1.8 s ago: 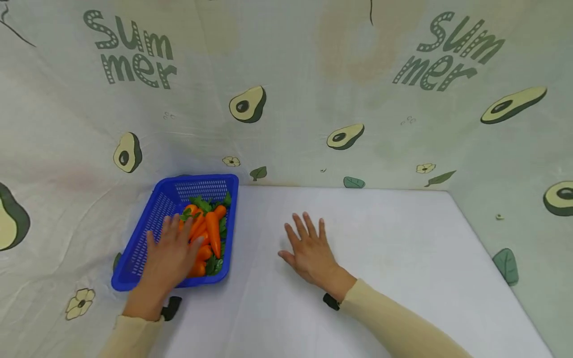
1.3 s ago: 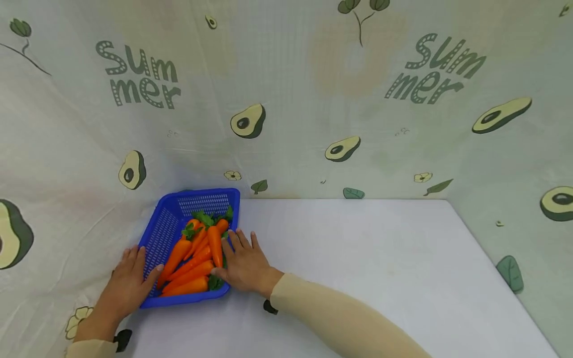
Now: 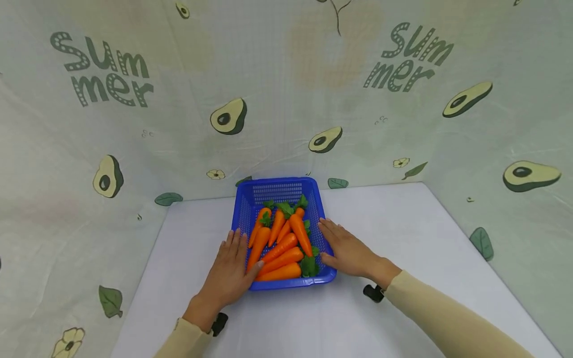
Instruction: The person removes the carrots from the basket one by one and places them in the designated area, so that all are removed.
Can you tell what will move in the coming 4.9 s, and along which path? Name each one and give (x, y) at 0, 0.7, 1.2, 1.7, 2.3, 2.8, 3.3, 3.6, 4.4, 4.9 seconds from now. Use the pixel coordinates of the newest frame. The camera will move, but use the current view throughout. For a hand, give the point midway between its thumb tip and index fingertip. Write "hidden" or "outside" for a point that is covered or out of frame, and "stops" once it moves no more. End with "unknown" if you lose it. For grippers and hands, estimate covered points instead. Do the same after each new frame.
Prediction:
right hand: (321, 242) (328, 243) (330, 245) (330, 245) (305, 223) (270, 215) (272, 227) (268, 230) (257, 237) (256, 231)

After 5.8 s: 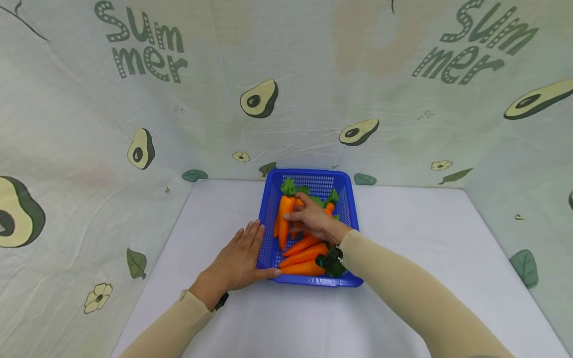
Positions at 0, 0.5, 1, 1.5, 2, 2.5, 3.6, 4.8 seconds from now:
orange toy carrot: (286, 214) (293, 209) (302, 206) (328, 198) (374, 184) (378, 199) (373, 213) (372, 213)
right hand: (288, 206) (292, 201) (303, 198) (330, 188) (377, 174) (381, 188) (375, 204) (374, 205)

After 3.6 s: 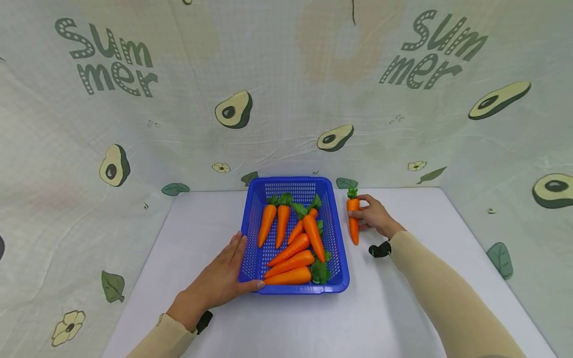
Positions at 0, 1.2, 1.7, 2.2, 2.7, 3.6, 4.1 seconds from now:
right hand: (355, 207) (355, 208) (357, 208) (358, 209) (360, 183) (272, 197) (271, 208)

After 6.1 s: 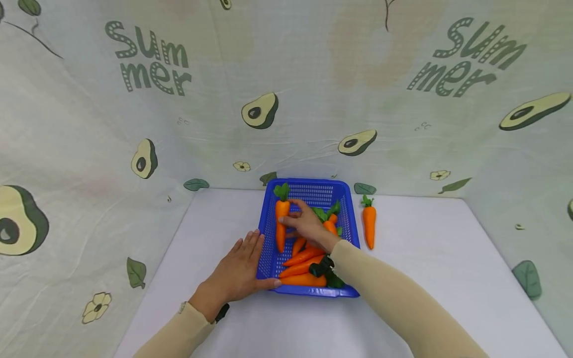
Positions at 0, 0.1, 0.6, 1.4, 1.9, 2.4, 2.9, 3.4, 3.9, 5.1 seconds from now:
orange toy carrot: (282, 219) (284, 217) (292, 214) (312, 206) (343, 200) (385, 204) (395, 218) (391, 221) (388, 221) (385, 221)
right hand: (283, 210) (285, 209) (295, 204) (316, 198) (348, 189) (389, 192) (399, 206) (395, 213) stops

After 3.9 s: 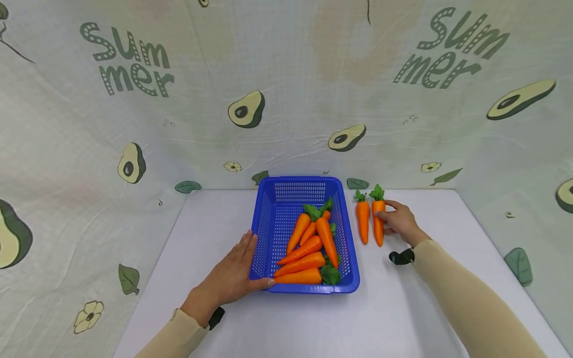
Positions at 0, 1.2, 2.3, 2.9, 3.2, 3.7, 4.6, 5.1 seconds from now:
orange toy carrot: (300, 228) (300, 228) (300, 228) (300, 228) (300, 228) (293, 232) (276, 233) (270, 237)
right hand: (386, 208) (387, 208) (323, 183) (296, 203) (300, 208) (294, 212) (284, 224) (275, 231)

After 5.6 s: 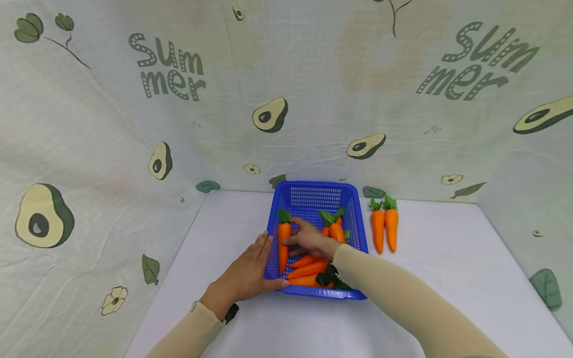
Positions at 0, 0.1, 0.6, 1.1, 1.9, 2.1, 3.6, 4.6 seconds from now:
orange toy carrot: (284, 241) (283, 239) (291, 230) (298, 222) (319, 214) (325, 213) (388, 209) (415, 223)
right hand: (285, 233) (284, 231) (291, 221) (300, 213) (322, 206) (328, 205) (394, 197) (422, 215)

